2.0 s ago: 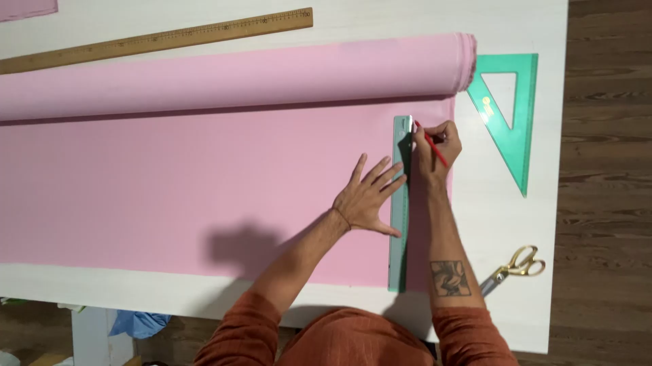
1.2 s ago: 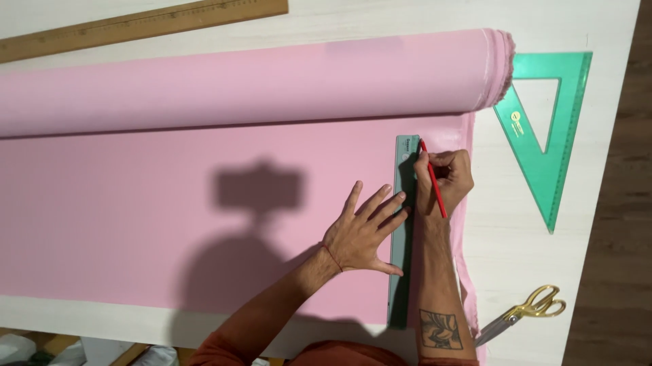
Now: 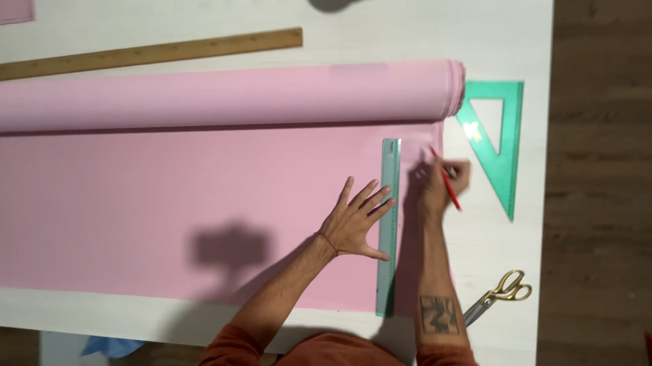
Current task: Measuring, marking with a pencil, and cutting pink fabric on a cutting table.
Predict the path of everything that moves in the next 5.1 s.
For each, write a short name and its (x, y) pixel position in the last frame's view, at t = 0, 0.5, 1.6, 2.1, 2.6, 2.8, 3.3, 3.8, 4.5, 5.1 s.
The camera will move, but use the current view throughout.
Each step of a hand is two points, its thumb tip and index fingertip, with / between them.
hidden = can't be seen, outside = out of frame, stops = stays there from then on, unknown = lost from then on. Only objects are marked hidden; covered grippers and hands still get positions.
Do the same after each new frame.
green plastic straight ruler: (388, 227) (304, 239) (304, 224) (305, 221) (302, 236) (302, 235) (303, 230) (302, 232) (301, 235) (212, 266)
red pencil: (445, 179) (498, 357) (423, 356) (425, 292) (338, 181) (332, 183) (326, 181) (324, 183) (363, 199) outside
left hand: (387, 263)/(392, 199) (307, 273)/(301, 206) (303, 269)/(306, 203) (303, 267)/(306, 201) (300, 272)/(301, 212) (300, 271)/(302, 212) (299, 268)/(303, 210) (297, 270)/(301, 212) (299, 268)/(299, 208) (215, 298)/(207, 233)
right hand: (437, 159)/(442, 168) (512, 330)/(518, 324) (440, 350)/(435, 328) (434, 270)/(433, 266) (327, 163)/(333, 169) (322, 164)/(329, 174) (318, 160)/(324, 171) (317, 161)/(323, 172) (350, 176)/(356, 179) (300, 330)/(301, 325)

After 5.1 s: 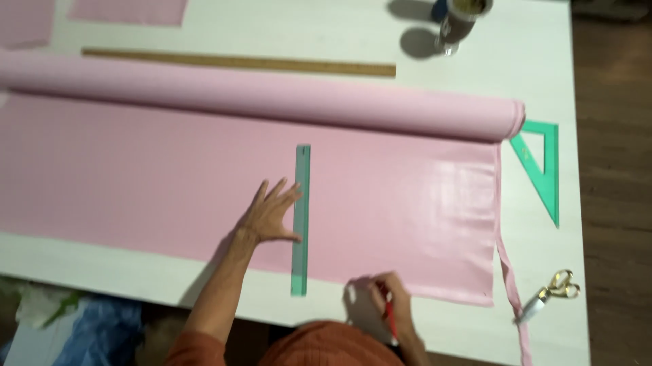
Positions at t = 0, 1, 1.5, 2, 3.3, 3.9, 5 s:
green plastic straight ruler: (302, 219) (276, 200) (274, 202) (275, 200) (274, 204) (274, 204) (264, 209)
red pencil: (390, 313) (294, 295) (292, 297) (294, 297) (308, 165) (308, 164) (300, 296)
left hand: (303, 245)/(299, 192) (271, 231)/(280, 182) (269, 230)/(278, 184) (272, 229)/(279, 182) (268, 231)/(276, 185) (269, 230)/(277, 183) (262, 234)/(267, 184)
right hand: (375, 280)/(375, 278) (278, 282)/(297, 280) (273, 284)/(294, 283) (275, 284)/(296, 282) (303, 150)/(306, 157) (303, 149)/(306, 157) (298, 269)/(296, 267)

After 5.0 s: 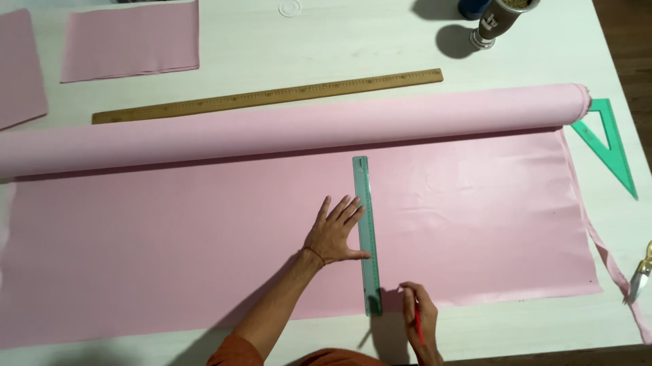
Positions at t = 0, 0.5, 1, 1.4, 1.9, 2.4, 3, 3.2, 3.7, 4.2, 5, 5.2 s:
green plastic straight ruler: (367, 234) (289, 238) (283, 228) (283, 229) (283, 227) (291, 241) (294, 241) (292, 237) (292, 230) stops
red pencil: (418, 318) (347, 329) (314, 328) (310, 333) (311, 333) (328, 339) (333, 220) (323, 191) (315, 182) (315, 182) (313, 180) (325, 180)
left hand: (371, 260)/(362, 206) (295, 264)/(282, 211) (285, 261)/(280, 205) (284, 265)/(281, 210) (284, 263)/(280, 209) (290, 267)/(286, 212) (292, 264)/(288, 213) (291, 263)/(286, 213) (291, 259)/(289, 207) stops
right hand: (407, 290)/(401, 288) (324, 332)/(331, 298) (294, 312)/(314, 301) (292, 316)/(314, 310) (293, 315)/(314, 310) (324, 309)/(321, 304) (320, 207)/(324, 205) (312, 179)/(315, 182) (308, 168)/(313, 174) (308, 166)/(313, 173) (307, 167)/(312, 175) (317, 168)/(320, 175)

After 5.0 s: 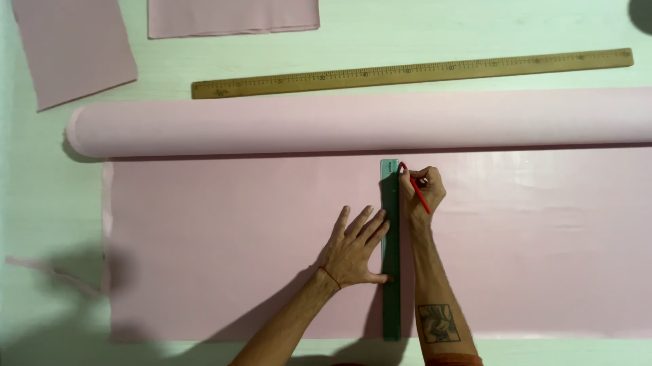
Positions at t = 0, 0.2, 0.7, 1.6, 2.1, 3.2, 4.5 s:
green plastic straight ruler: (390, 249) (394, 251) (394, 277) (326, 287) (316, 278) (318, 271) (312, 260)
red pencil: (416, 188) (433, 190) outside outside outside (378, 280) (343, 204)
left hand: (390, 284)/(386, 222) (392, 288)/(389, 225) (395, 307)/(385, 241) (330, 317)/(318, 250) (314, 311)/(310, 244) (317, 308)/(312, 241) (310, 299)/(306, 236)
right hand: (407, 170)/(414, 181) (423, 174)/(426, 183) (479, 342)/(485, 338) outside outside/(354, 352) (364, 253)/(368, 255) (331, 183)/(338, 194)

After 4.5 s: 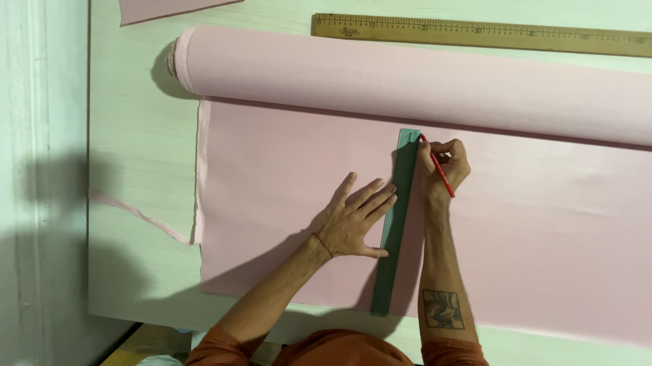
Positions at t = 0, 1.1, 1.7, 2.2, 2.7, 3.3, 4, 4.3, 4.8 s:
green plastic straight ruler: (395, 222) (402, 263) (328, 251) (287, 236) (284, 238) (292, 233) stops
red pencil: (438, 167) (499, 314) (404, 332) (315, 343) (315, 340) (385, 291) (336, 176) (332, 176) (329, 178)
left hand: (387, 261)/(393, 196) (396, 288)/(401, 222) (322, 284)/(324, 215) (279, 276)/(284, 205) (276, 281)/(281, 207) (284, 272)/(290, 202) (281, 269)/(287, 206) stops
right hand: (429, 141)/(435, 154) (483, 287)/(483, 282) (403, 304)/(404, 297) (295, 325)/(317, 326) (293, 322)/(319, 328) (396, 269)/(396, 264) (327, 154)/(336, 167) (327, 152)/(333, 166) (323, 151)/(329, 166)

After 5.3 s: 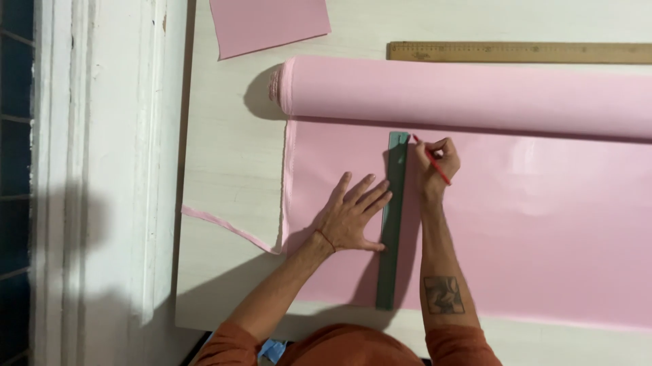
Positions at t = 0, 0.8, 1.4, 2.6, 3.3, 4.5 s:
green plastic straight ruler: (392, 220) (291, 233) (273, 225) (270, 226) (268, 223) (333, 214)
red pencil: (432, 160) (460, 245) (445, 259) (320, 163) (310, 162) (371, 299)
left hand: (385, 254)/(389, 194) (289, 265)/(284, 199) (271, 265)/(267, 196) (268, 259)/(264, 196) (266, 259)/(263, 197) (337, 232)/(316, 195)
right hand: (423, 142)/(429, 153) (444, 222)/(453, 234) (428, 234)/(438, 247) (305, 147)/(314, 155) (300, 143)/(308, 153) (375, 282)/(361, 261)

